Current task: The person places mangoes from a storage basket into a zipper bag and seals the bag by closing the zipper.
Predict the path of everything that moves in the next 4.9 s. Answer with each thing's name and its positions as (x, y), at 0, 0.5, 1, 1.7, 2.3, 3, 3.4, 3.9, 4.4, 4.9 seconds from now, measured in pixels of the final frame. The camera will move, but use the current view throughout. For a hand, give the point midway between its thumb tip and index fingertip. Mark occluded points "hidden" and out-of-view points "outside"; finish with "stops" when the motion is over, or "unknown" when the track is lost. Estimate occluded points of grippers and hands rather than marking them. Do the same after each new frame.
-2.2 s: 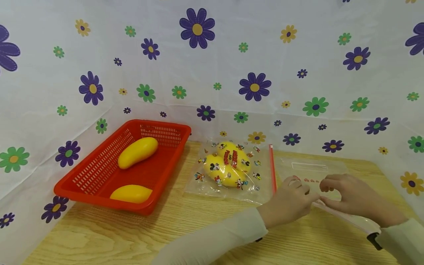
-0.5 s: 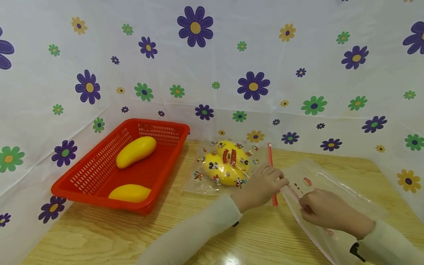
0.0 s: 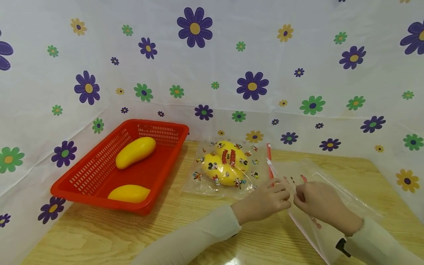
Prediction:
clear zipper bag with pink seal: (325, 207) (320, 203) (319, 197) (315, 201) (316, 201) (316, 208) stops
left hand: (274, 197) (264, 196) (260, 198) (266, 198) (264, 201) (265, 201) (262, 206) (263, 198) (249, 209) (254, 204)
right hand: (289, 195) (291, 182) (297, 172) (285, 177) (288, 178) (285, 193) (286, 187) (280, 188) (282, 187) (280, 191)

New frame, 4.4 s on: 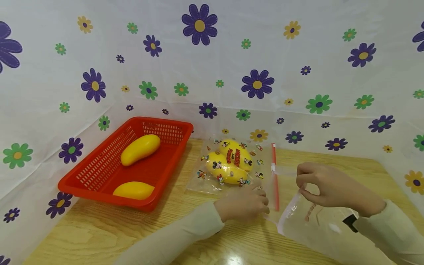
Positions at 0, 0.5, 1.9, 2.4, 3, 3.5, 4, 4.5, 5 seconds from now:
clear zipper bag with pink seal: (318, 209) (320, 210) (313, 210) stops
left hand: (253, 208) (258, 203) (248, 211) (229, 200) (197, 145) (170, 138) (159, 157) (152, 173) (141, 183)
right hand: (287, 187) (285, 191) (281, 194) stops

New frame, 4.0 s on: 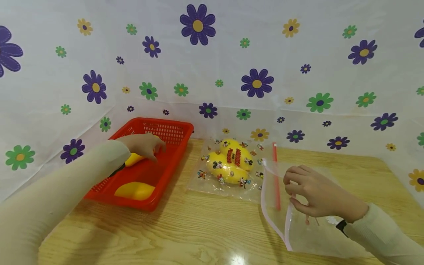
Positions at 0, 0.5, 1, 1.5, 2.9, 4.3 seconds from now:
yellow mango: (134, 191) (134, 191) (134, 191) (136, 191) (146, 178) (153, 167)
left hand: (159, 157) (152, 173) (142, 183) (140, 187) (152, 171) (157, 163)

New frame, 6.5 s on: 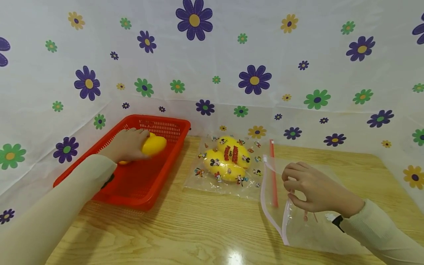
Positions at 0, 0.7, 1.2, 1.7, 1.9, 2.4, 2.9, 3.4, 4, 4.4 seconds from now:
yellow mango: (147, 148) (150, 137) (173, 141) (204, 158) (212, 164) (235, 181) (254, 194) (265, 196) (274, 197) (281, 194)
left hand: (149, 145) (152, 136) (174, 140) (201, 156) (209, 161) (228, 177) (245, 189) (256, 192) (265, 192) (271, 189)

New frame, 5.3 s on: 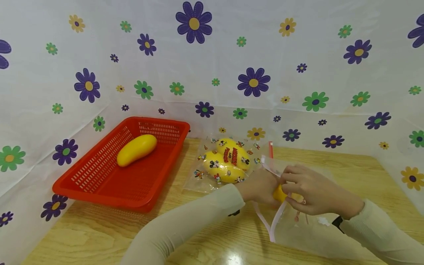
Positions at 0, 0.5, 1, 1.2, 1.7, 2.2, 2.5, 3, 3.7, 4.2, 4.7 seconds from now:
yellow mango: (286, 194) (289, 193) (290, 194) (291, 194) (291, 193) (290, 194) (292, 192) (294, 185) stops
left hand: (271, 192) (269, 194) (271, 191) (271, 188) (271, 192) (271, 197) (277, 191) (279, 188) (274, 182) (275, 186) (275, 191)
right hand: (274, 192) (275, 193) (273, 193) (273, 193) (274, 192) (278, 197) (283, 196) (282, 195) (281, 195) (279, 196) (277, 197)

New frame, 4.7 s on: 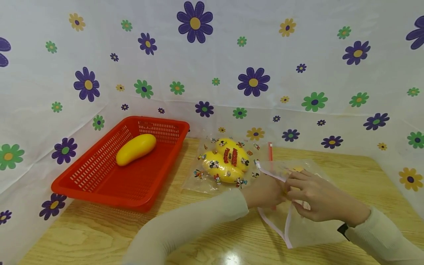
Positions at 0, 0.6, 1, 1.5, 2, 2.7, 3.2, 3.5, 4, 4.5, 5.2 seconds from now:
left hand: (275, 190) (265, 187) (256, 191) (234, 182) (192, 144) (158, 134) (149, 133) (147, 135) (145, 138) (141, 146) (145, 146)
right hand: (277, 196) (278, 207) (281, 202) (282, 202) (279, 203) stops

